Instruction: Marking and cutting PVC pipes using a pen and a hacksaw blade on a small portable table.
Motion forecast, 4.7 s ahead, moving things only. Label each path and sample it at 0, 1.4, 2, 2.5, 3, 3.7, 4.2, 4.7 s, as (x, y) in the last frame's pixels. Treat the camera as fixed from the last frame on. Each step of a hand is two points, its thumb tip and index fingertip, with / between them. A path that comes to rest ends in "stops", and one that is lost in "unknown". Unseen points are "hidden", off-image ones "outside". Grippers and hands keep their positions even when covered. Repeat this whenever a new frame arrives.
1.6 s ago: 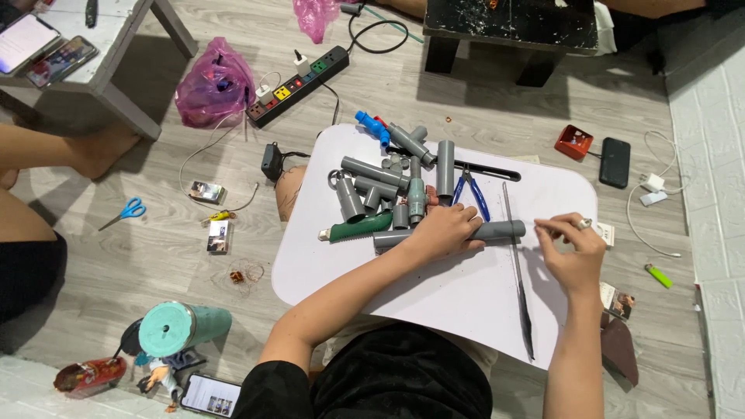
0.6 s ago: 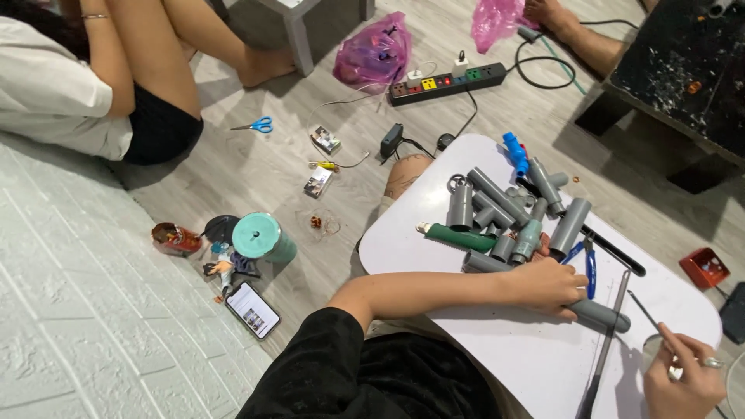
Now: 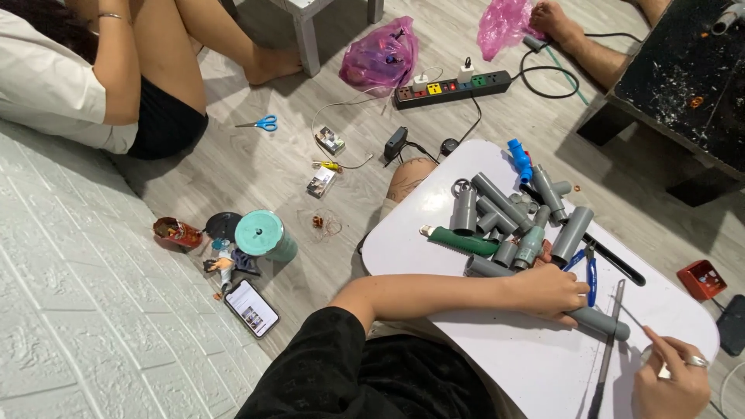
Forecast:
green hacksaw blade: (670, 353) (661, 368) (691, 371) (710, 378) (712, 394) (711, 404) stops
right hand: (658, 357)/(651, 335) (653, 362)/(652, 356) (656, 352)/(646, 324) (663, 350)/(658, 340) (669, 345)/(655, 384) (648, 350)/(646, 379) (657, 347)/(656, 371) (657, 347)/(653, 372)

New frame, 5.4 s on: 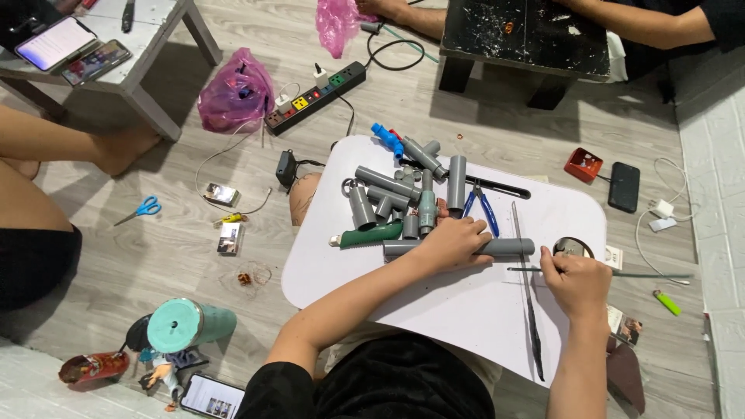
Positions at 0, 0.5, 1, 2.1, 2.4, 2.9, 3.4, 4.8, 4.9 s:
green hacksaw blade: (597, 274) (597, 273) (598, 271) (556, 238) (572, 235) (554, 221) (536, 232) (536, 216) (536, 216)
left hand: (489, 259)/(483, 236) (489, 259)/(482, 239) (493, 261)/(482, 239) (489, 214)/(489, 212) (481, 208)/(492, 194) (483, 230)/(500, 220) (473, 258)/(476, 250) (481, 252)/(479, 244) (480, 251)/(478, 244)
right hand: (547, 249)/(552, 266) (544, 245)/(554, 282) (540, 243)/(552, 270) (561, 236)/(566, 232) (562, 234)/(577, 244) (563, 247)/(561, 233) (553, 251)/(547, 245) (553, 240)/(555, 232) (553, 241)/(555, 232)

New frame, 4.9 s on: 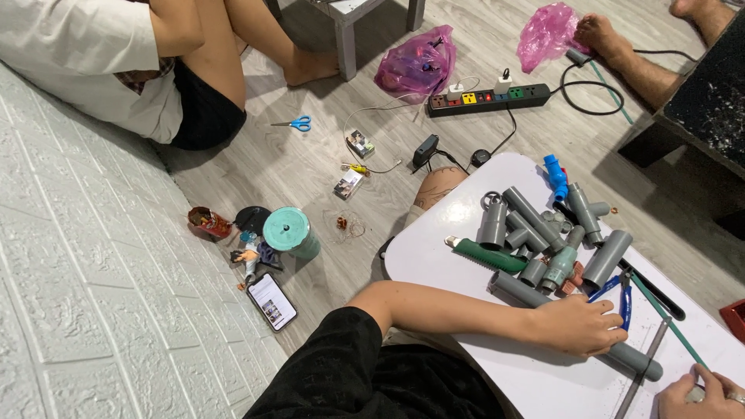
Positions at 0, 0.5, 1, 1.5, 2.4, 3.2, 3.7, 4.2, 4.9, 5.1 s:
green hacksaw blade: (684, 342) (685, 343) (684, 343) (683, 343) (684, 341) (682, 334) (680, 338) (680, 336) (687, 322) (695, 329)
right hand: (691, 381)/(700, 373) (691, 384)/(698, 376) (690, 386)/(698, 376) (690, 384)/(696, 376) (689, 383)/(697, 374) (692, 379)/(699, 369) (689, 380)/(697, 370) (698, 391)/(719, 385) (708, 382)/(724, 371) (708, 384)/(729, 380)

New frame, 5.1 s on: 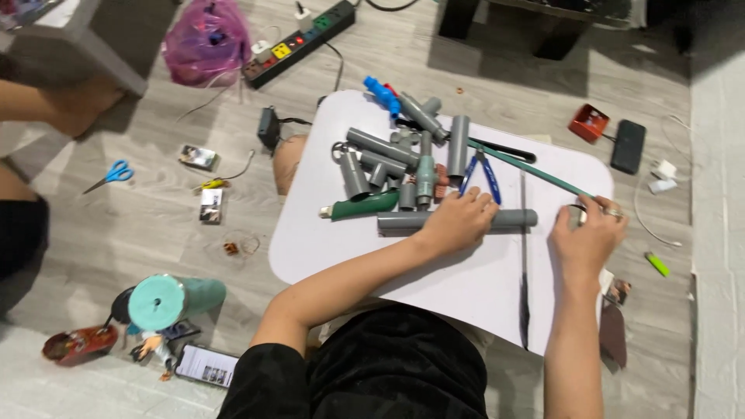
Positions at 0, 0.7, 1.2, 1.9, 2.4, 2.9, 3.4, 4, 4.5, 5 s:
green hacksaw blade: (539, 173) (535, 169) (533, 160) (534, 151) stops
left hand: (481, 221)/(488, 205) (487, 215)/(489, 205) (489, 215)/(489, 205) (487, 216)/(488, 206) (488, 217)/(488, 207) (491, 216)/(490, 209) (491, 217)/(490, 208) (493, 204)/(498, 200) (482, 190)/(496, 179) (496, 208)/(502, 191)
right hand: (565, 210)/(576, 199) (561, 207)/(582, 199) (554, 205)/(586, 190) (546, 199)/(585, 179) (560, 203)/(579, 184) (567, 206)/(571, 191) (621, 218)/(627, 205) (606, 216)/(619, 201) (605, 218)/(616, 200) (599, 218)/(606, 206)

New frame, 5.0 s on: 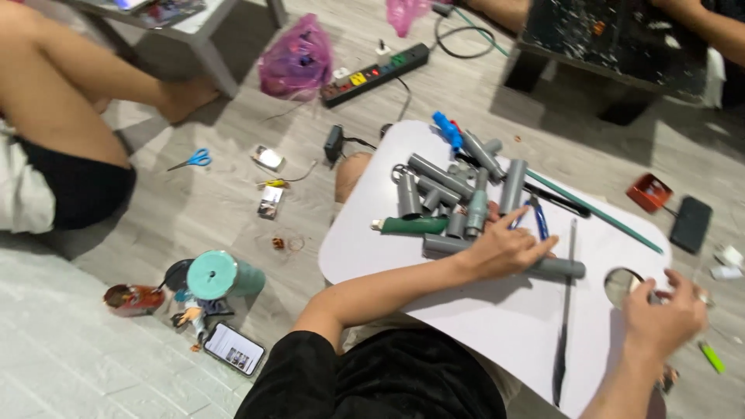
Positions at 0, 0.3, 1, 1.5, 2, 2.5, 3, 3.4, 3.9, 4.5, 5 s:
left hand: (547, 252)/(556, 237) (532, 245)/(558, 235) (541, 244)/(558, 230) (550, 243)/(566, 241) (541, 244)/(559, 236) (539, 242)/(559, 234) (540, 228)/(562, 225) (541, 239)/(548, 230) (548, 234)/(577, 230) (549, 280)/(560, 250) (540, 279)/(548, 252)
right hand: (656, 285)/(666, 274) (651, 286)/(657, 274) (654, 282)/(656, 272) (636, 281)/(637, 266) (621, 267)/(622, 262) (621, 270)/(620, 265) (615, 270)/(616, 267) (615, 274)/(613, 273) (627, 277)/(625, 275) (569, 360)/(594, 335) (578, 357)/(587, 328)

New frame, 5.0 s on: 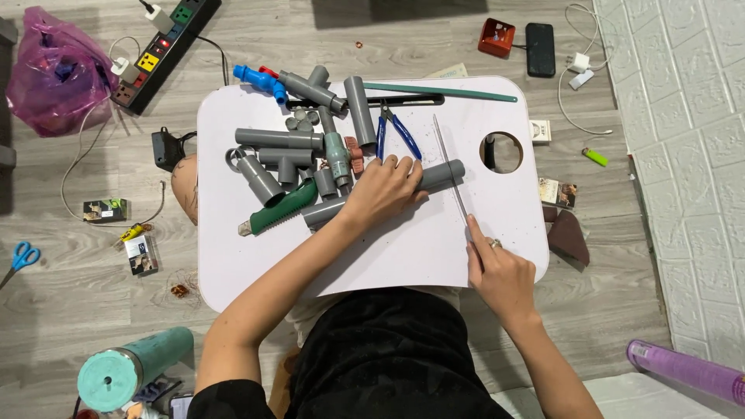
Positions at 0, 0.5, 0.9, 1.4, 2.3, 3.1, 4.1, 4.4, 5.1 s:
thin saw with black handle: (461, 204) (460, 190) (468, 209) (459, 186) (449, 176) (454, 181) (451, 180) (454, 190) (462, 195)
left hand: (421, 189)/(415, 160) (425, 190)/(418, 163) (428, 185)/(409, 156) (423, 190)/(411, 173) (421, 190)/(404, 176) (423, 192)/(405, 179) (421, 191)/(402, 176) (423, 194)/(407, 176) (424, 196)/(413, 175)
right hand: (473, 244)/(469, 215) (468, 230)/(462, 202) (483, 254)/(478, 221) (472, 227)/(464, 203) (463, 212)/(454, 186) (465, 215)/(455, 187) (465, 214)/(455, 190) (457, 218)/(463, 202) (414, 104)/(415, 88)

